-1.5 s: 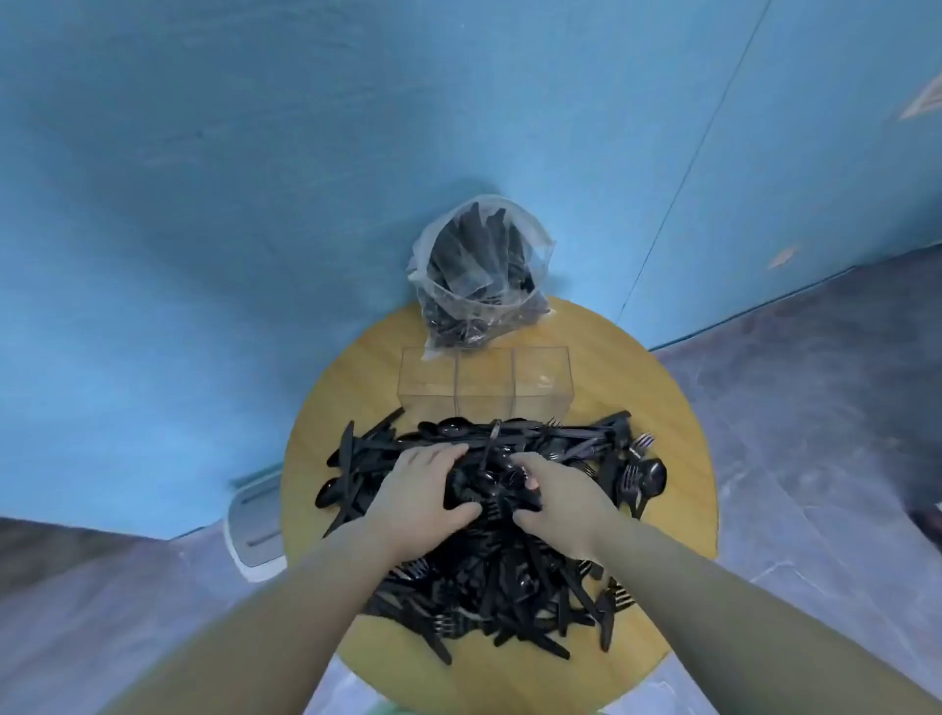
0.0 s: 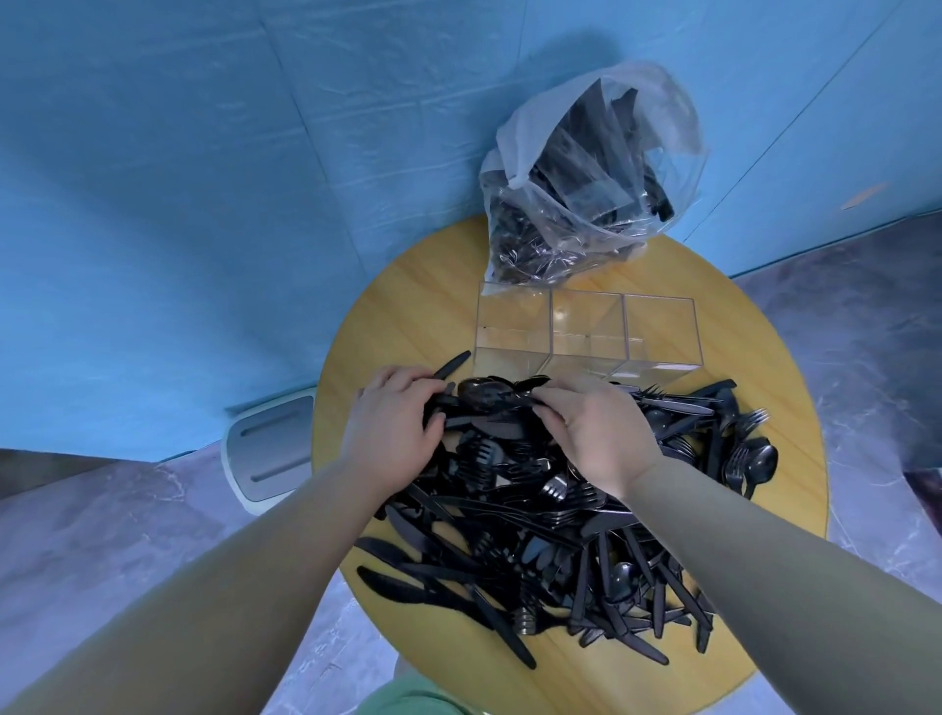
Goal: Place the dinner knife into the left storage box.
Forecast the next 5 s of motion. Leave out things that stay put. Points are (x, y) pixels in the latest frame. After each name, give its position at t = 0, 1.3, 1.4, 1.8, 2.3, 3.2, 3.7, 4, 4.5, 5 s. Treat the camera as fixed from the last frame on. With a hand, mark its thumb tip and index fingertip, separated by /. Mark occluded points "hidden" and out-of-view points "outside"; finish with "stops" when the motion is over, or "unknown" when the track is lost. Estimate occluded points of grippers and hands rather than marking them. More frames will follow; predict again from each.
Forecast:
black plastic knife: hidden (479, 399) (475, 380) (519, 360) (567, 378) (549, 355) (565, 362) (560, 355) (573, 313) (517, 311)
pair of black plastic knives: hidden (581, 379) (604, 367) (595, 391) (627, 386) (564, 375) (568, 366) (562, 357) (574, 315) (517, 311)
left hand: (444, 405)/(445, 374) (435, 409)/(436, 409) (432, 401)/(441, 396) (481, 394)/(512, 387) (533, 419)/(552, 431) (524, 390)/(529, 438) (535, 396)/(528, 442) (537, 385)/(519, 415) (548, 336)/(517, 379) (486, 325)/(475, 283)
right hand: (539, 407)/(536, 401) (564, 368)/(563, 369) (585, 360)/(582, 359) (575, 377)/(563, 392) (584, 383)/(606, 388) (575, 367)/(582, 368) (588, 353)/(605, 316) (629, 316)/(632, 262) (602, 292)/(598, 287) (512, 281)/(510, 287)

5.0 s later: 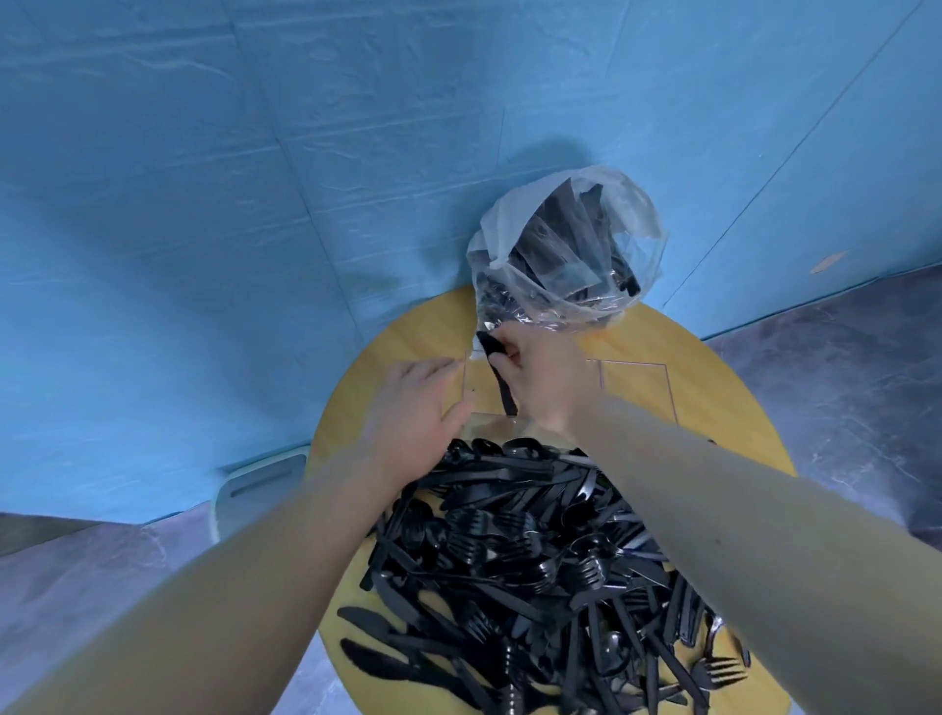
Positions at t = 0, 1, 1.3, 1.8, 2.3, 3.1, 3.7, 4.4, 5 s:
black plastic knife: hidden hidden hidden (469, 481) (471, 477) (461, 472) (552, 474) (568, 478) (564, 457)
black plastic knife: hidden hidden hidden hidden (507, 475) (588, 457) (674, 477) (674, 494) (666, 484)
left hand: (471, 391)/(461, 351) (465, 449)/(456, 408) (461, 476)/(460, 453) (450, 481)/(456, 459) (433, 480)/(442, 466) (400, 481)/(424, 468) (493, 477)/(520, 454) (509, 483)/(536, 464) (507, 471)/(530, 452)
right hand: (494, 350)/(493, 356) (532, 440)/(525, 435) (530, 474)/(514, 459) (510, 486)/(496, 473) (526, 476)/(519, 469) (591, 461)/(574, 461) (678, 494)/(669, 489) (674, 512)/(668, 508) (669, 496)/(667, 500)

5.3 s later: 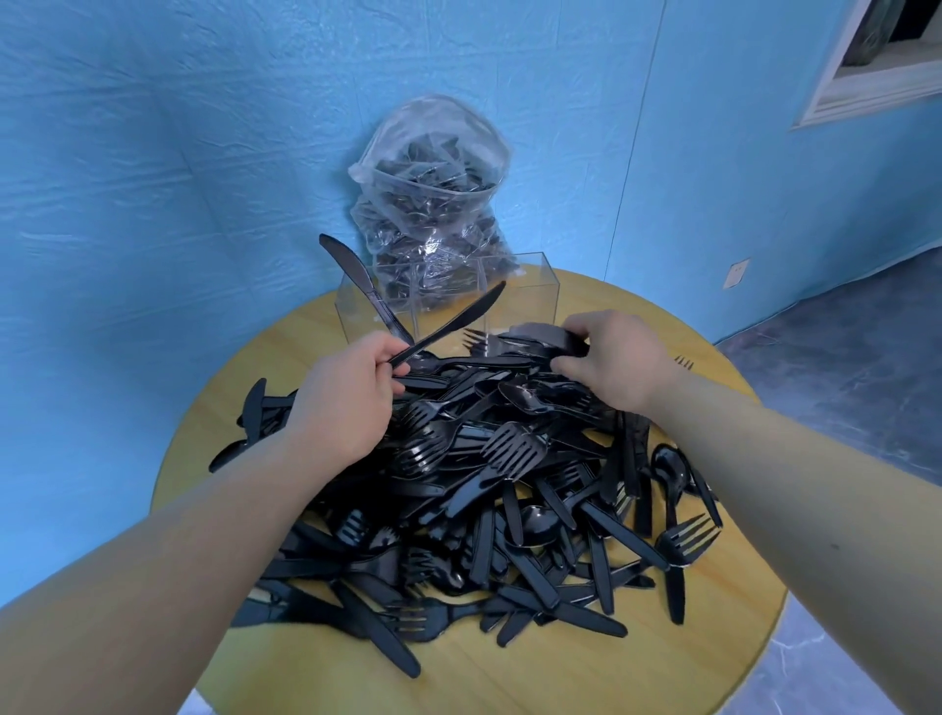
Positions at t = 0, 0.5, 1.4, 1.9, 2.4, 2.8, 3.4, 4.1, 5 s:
black plastic knife: (439, 333) (424, 321) (414, 317) (370, 319) (364, 315) (383, 333) (388, 324) (391, 313) (370, 292)
black plastic knife: (564, 339) (587, 324) (551, 330) (499, 285) (438, 344) (387, 333) (387, 329) (388, 316) (366, 291)
black plastic knife: hidden hidden (530, 348) (512, 355) (513, 321) (486, 331) (396, 327) (390, 316) (366, 291)
left hand: (376, 358)/(408, 349) (357, 358)/(390, 348) (339, 362)/(382, 346) (308, 364)/(330, 353) (344, 350)/(344, 370) (351, 363)/(345, 399) (357, 357)/(336, 403) (341, 348)/(337, 380) (346, 284)/(320, 242)
right hand: (555, 357)/(565, 359) (567, 356)/(585, 355) (536, 362)/(554, 368) (471, 321)/(502, 317) (467, 312)/(468, 310) (443, 274)/(445, 300) (423, 300)/(436, 287) (443, 270)/(448, 243) (351, 247)/(344, 255)

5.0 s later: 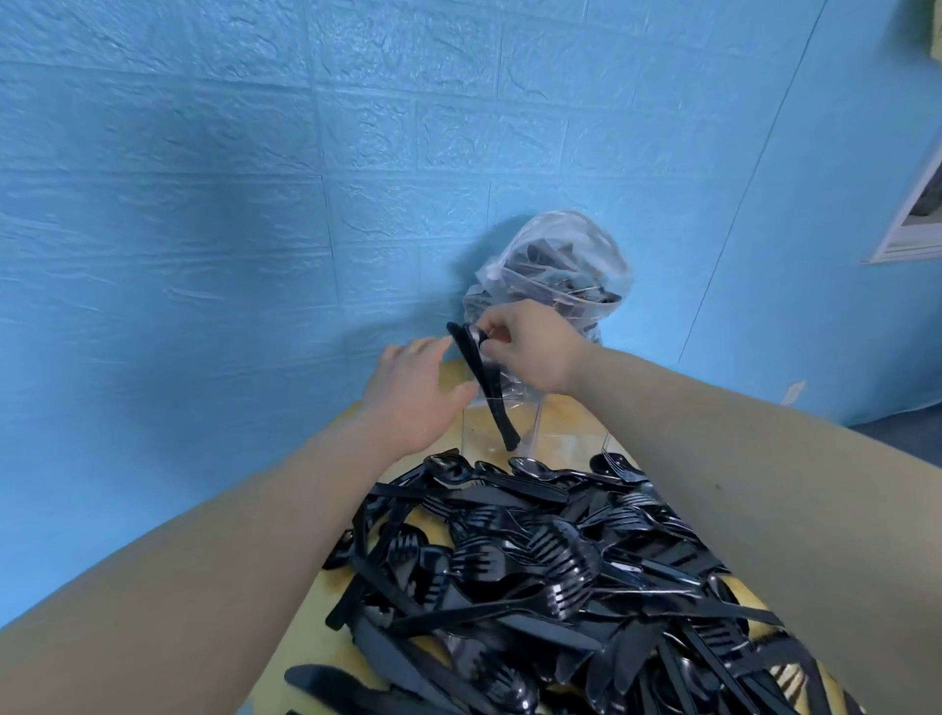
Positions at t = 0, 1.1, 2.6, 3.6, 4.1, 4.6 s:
black plastic knife: hidden hidden (398, 497) (351, 461) (312, 473) (333, 486)
black plastic knife: hidden hidden (456, 470) (416, 500) (319, 472) (336, 487)
left hand: (475, 377)/(448, 331) (414, 458)/(418, 422) (401, 524)/(380, 510) (304, 466)/(343, 449) (286, 485)/(284, 519) (314, 493)/(330, 479)
right hand: (486, 342)/(476, 348) (491, 446)/(483, 447) (526, 460)/(519, 478) (491, 473)/(480, 497) (411, 445)/(382, 425) (418, 468)/(389, 465)

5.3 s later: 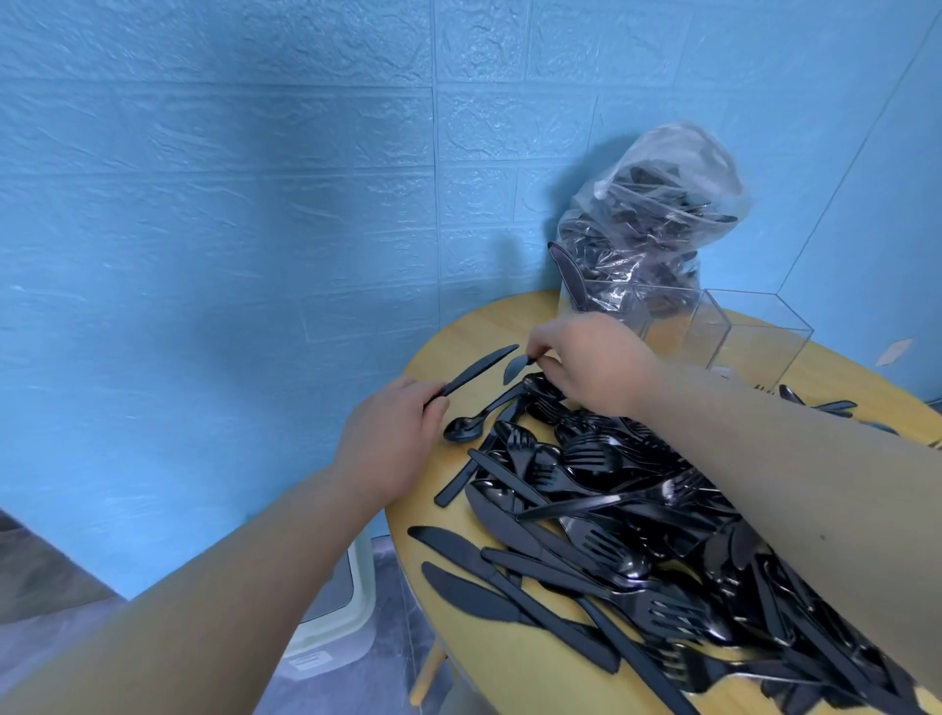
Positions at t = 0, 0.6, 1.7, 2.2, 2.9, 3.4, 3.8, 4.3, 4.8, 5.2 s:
black plastic knife: (465, 377) (452, 423) (410, 458) (421, 432) (380, 429) (361, 359) (479, 334) (638, 395) (678, 403) (666, 384)
black plastic knife: (467, 377) (457, 424) (414, 461) (425, 433) (384, 431) (365, 361) (483, 337) (640, 397) (678, 403) (666, 384)
black plastic knife: hidden hidden hidden (454, 454) (438, 452) (457, 405) (561, 402) (628, 413) (680, 407) (666, 385)
left hand: (443, 388)/(449, 374) (462, 471)/(427, 463) (397, 476)/(379, 467) (396, 460)/(388, 472) (358, 466)/(359, 484) (352, 417)/(353, 445) (471, 400)/(472, 430) (600, 398)/(563, 444) (652, 414)/(634, 458) (647, 395)/(595, 422)
right hand: (539, 351)/(526, 351) (615, 394)/(564, 393) (540, 437)/(517, 441) (546, 446)/(523, 450) (495, 463)/(481, 440) (528, 406)/(511, 363) (651, 425)/(624, 391) (724, 411)/(694, 402) (742, 393)/(731, 351) (725, 384)/(707, 344)

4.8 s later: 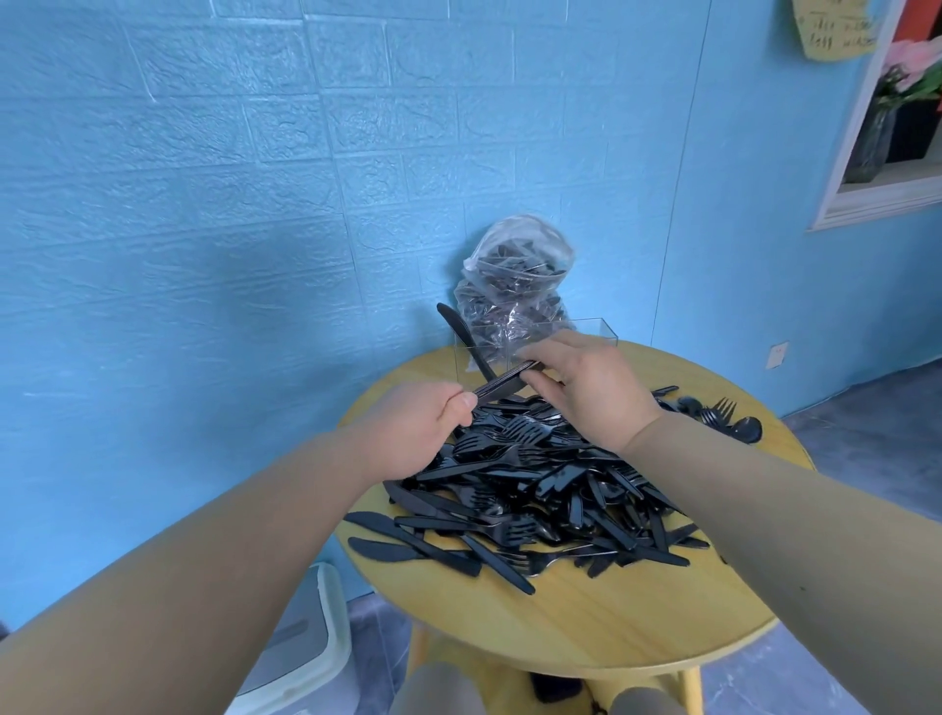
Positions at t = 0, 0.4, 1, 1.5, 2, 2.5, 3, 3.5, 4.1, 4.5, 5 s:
black plastic knife: (495, 388) (493, 380) (484, 284) (474, 345) (475, 355) stops
black plastic knife: (495, 388) (493, 380) (484, 284) (474, 345) (475, 355) stops
black plastic knife: (499, 391) (496, 381) (489, 284) (474, 346) (475, 355) stops
two black plastic knives: (412, 545) (412, 545) (412, 545) (412, 545) (412, 545) (412, 545) (412, 545) (412, 545) (410, 542) (415, 541) (416, 526)
left hand: (469, 393)/(470, 424) (470, 384)/(452, 410) (478, 304)/(468, 326) (461, 338)/(439, 311) (462, 343)/(445, 320) (461, 342)/(443, 318) (459, 380)/(445, 346) (406, 523)/(398, 481) (384, 541)/(390, 528) (382, 531)/(395, 522) (370, 517)/(390, 514)
right hand: (525, 374)/(516, 351) (523, 372)/(510, 350) (505, 264)/(505, 267) (464, 311)/(464, 317) (457, 335)/(474, 328) (453, 334)/(465, 325) (470, 356)/(476, 345) (435, 524)/(448, 501) (428, 537)/(435, 507) (445, 534)/(451, 502) (463, 532)/(461, 505)

